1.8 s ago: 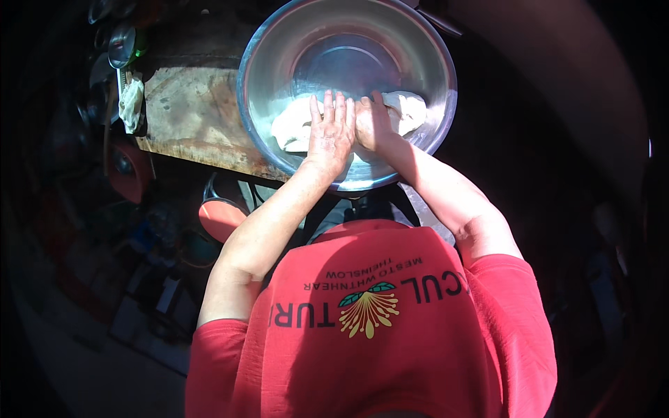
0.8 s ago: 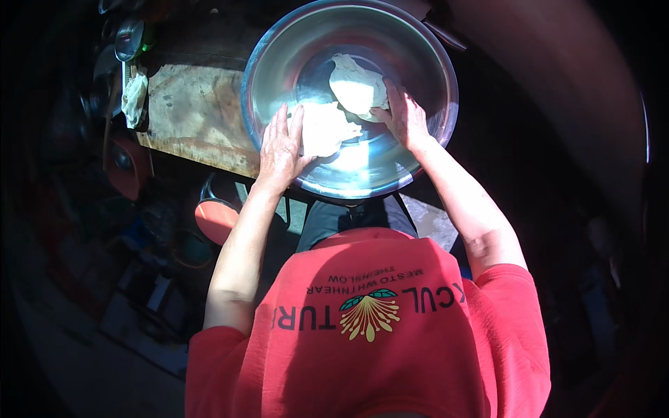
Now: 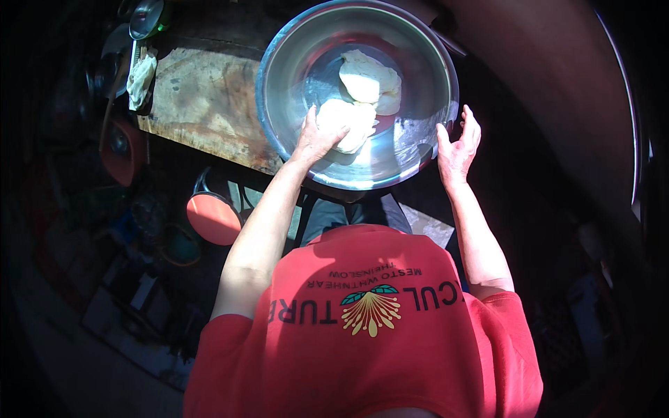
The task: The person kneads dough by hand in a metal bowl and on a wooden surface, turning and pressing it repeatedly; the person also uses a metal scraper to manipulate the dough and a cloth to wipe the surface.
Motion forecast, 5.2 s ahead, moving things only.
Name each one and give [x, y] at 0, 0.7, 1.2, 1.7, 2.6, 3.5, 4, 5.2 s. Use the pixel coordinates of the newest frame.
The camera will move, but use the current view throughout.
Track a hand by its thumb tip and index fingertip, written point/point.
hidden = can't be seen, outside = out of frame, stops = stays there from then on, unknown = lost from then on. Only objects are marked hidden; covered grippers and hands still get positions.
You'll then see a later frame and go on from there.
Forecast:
large steel mixing bowl: [356, 94] [330, 113] [328, 127] stops
larger lump of white dough: [346, 125] [339, 158] [291, 153] [299, 149] [316, 162] [316, 162] [316, 162] [313, 158]
smaller lump of white dough: [371, 82] [345, 99] [340, 113] [339, 118] [339, 118] [352, 123] [346, 123] [346, 123]
metal cleaver: [426, 19] [426, 19] [426, 19] [426, 19] [451, 44] [339, 113] [334, 133] [407, 13]
left hand: [348, 129]/[312, 103] [338, 173]/[318, 152] [292, 173]/[271, 151] [323, 167]/[309, 145] [313, 127]/[313, 98] [318, 125]/[312, 119] [302, 142]/[298, 129] [304, 177]/[297, 152]
right hand: [438, 126]/[462, 107] [402, 152]/[398, 143] [400, 151]/[404, 144] [444, 74]/[457, 63] [449, 106]/[452, 111] [357, 158]/[355, 169] [361, 171]/[364, 181] [433, 51]/[437, 41]

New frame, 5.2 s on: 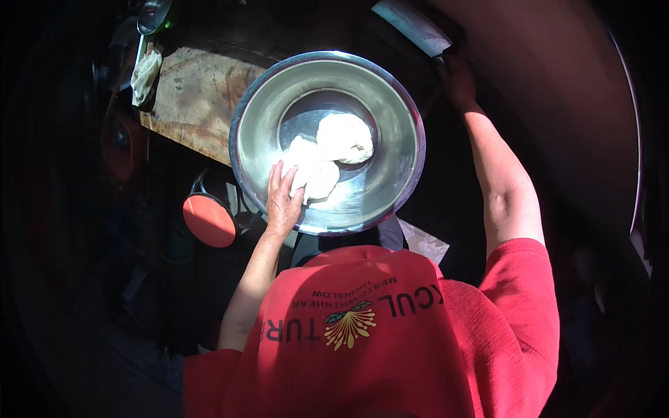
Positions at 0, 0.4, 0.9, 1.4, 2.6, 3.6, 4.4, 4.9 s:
large steel mixing bowl: [327, 142] [327, 142] [327, 142] [327, 142] [327, 142] [327, 142] [342, 146] [296, 166]
larger lump of white dough: [310, 172] [313, 169] [315, 166] [310, 166] [314, 194] [314, 168] [320, 157] [282, 213]
smaller lump of white dough: [345, 138] [345, 138] [359, 151] [368, 166] [350, 182] [358, 134] [361, 130] [317, 158]
left hand: [300, 191]/[295, 166] [314, 177]/[290, 153] [310, 173]/[293, 149] [326, 177]/[301, 148] [278, 190]/[315, 165] [310, 167]/[305, 155] [326, 168]/[308, 144] [295, 235]/[285, 216]
right hand: [439, 68]/[444, 57] [372, 135]/[375, 105] [370, 151]/[374, 136] [379, 183]/[383, 172] [364, 176]/[359, 175] [422, 194]/[423, 192] [406, 182]/[408, 176] [366, 204]/[367, 197]

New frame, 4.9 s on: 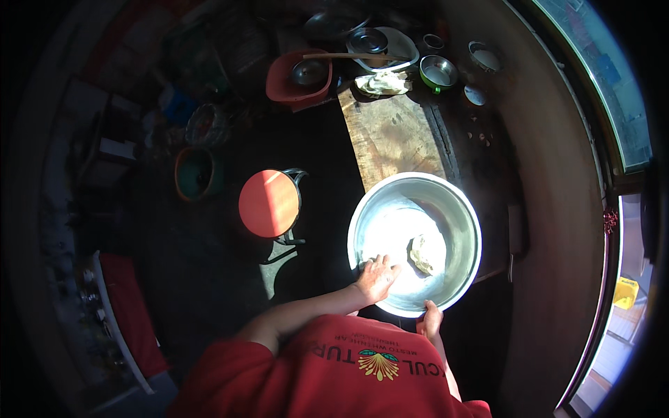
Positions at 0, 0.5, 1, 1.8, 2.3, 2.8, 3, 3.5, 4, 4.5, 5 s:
large steel mixing bowl: [414, 245] [325, 225] [287, 178] [394, 10] outside stops
larger lump of white dough: [385, 261] [230, 248] hidden hidden [247, 150] [315, 111] [354, 130] [428, 194] [419, 183] [424, 173] [424, 173]
smaller lump of white dough: [426, 253] [346, 225] [304, 179] [406, 26] [412, 12] stops
left hand: [386, 281]/[397, 265] [225, 264]/[217, 249] [224, 312]/[219, 304] [233, 202]/[229, 199] [238, 161]/[236, 154] [299, 127]/[301, 111] [328, 132]/[334, 116] [367, 142]/[368, 139] [369, 105]/[376, 88] [381, 84]/[386, 80] [361, 96]/[365, 90]
right hand: [426, 303]/[427, 299] [363, 271]/[366, 273] [333, 218]/[333, 221] [412, 34]/[409, 37] [351, 61]/[350, 78] [330, 118]/[322, 118] [363, 139]/[361, 139] [435, 194]/[453, 199] [404, 189]/[422, 179] [412, 121]/[415, 126] [401, 85]/[404, 77]

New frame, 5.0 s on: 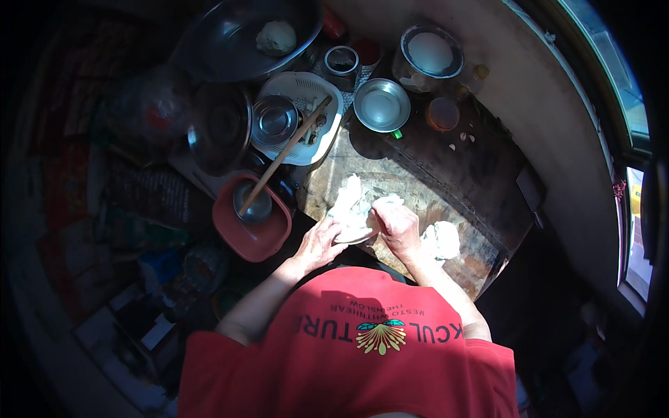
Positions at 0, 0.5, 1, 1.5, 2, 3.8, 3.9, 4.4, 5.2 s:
stained white cloth: [358, 212] [371, 209] [374, 221] [337, 219] [255, 8] [279, 52] stops
left hand: [344, 244]/[341, 231] [368, 239]/[369, 233] [356, 240]/[361, 239] [325, 260]/[325, 243] [152, 23]/[155, 16] [297, 259]/[292, 246] [294, 254]/[290, 242] [291, 235]/[290, 225] [425, 238]/[431, 218]
right hand: [378, 215]/[375, 207] [398, 224]/[399, 213] [386, 257]/[382, 242] [359, 244]/[359, 241] outside [429, 50]/[431, 48] [429, 49]/[432, 45] [458, 143]/[455, 139] [468, 301]/[466, 295]

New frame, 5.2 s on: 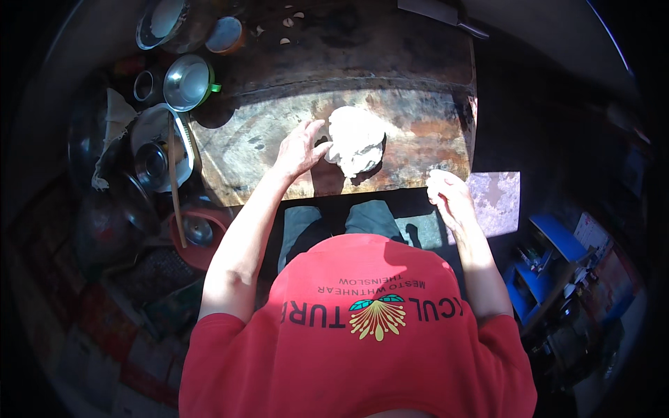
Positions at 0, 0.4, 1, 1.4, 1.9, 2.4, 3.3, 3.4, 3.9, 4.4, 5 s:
larger lump of white dough: [355, 140] [359, 146] [249, 158] [249, 158] [249, 158] [249, 158] [249, 158] [249, 158] [249, 158] [249, 157] [325, 162]
round red stool: hidden hidden hidden [329, 245] [329, 245] [345, 261] [331, 239] hidden hidden hidden hidden
left hand: [329, 147]/[321, 122] [364, 144]/[368, 115] [234, 178]/[233, 175] [233, 185]/[219, 177] [245, 188]/[220, 179] [345, 242]/[345, 238] [343, 240]/[344, 237] [344, 237]/[345, 233] [346, 222]/[347, 213] [225, 177]/[226, 168] [300, 176]/[296, 153]
right hand: [435, 182]/[430, 175] [436, 194]/[433, 193] [350, 155]/[347, 150] [365, 147]/[362, 136] [360, 151]/[361, 141] [352, 168]/[343, 151] [351, 166]/[337, 147] [367, 155]/[356, 133] [364, 162]/[357, 149] [256, 158]/[264, 123] [347, 158]/[351, 139]

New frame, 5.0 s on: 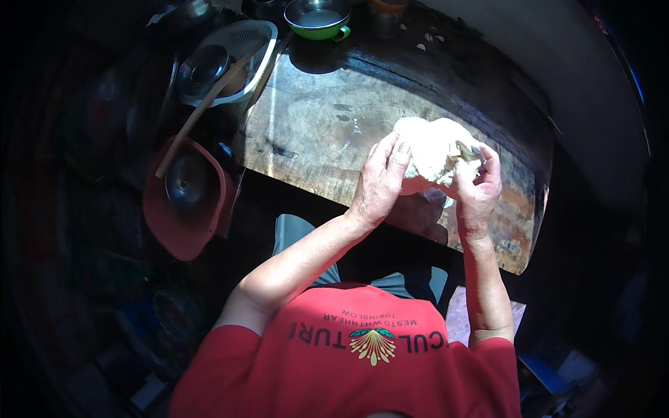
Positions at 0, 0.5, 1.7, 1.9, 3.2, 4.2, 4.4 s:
larger lump of white dough: [435, 155] [450, 164] [445, 147] [426, 154] [453, 152] [449, 163] [431, 185]
left hand: [406, 146]/[399, 132] [327, 138]/[297, 114] [374, 118]/[358, 94] [388, 121]/[386, 106] [438, 98]/[429, 101] [464, 116]/[448, 114] [422, 150]/[421, 148]
right hand: [459, 165]/[471, 145] [454, 157]/[486, 144] [450, 122]/[466, 113] [412, 156]/[425, 127] [465, 102]/[455, 121] [469, 115]/[457, 130] [438, 132]/[439, 146]

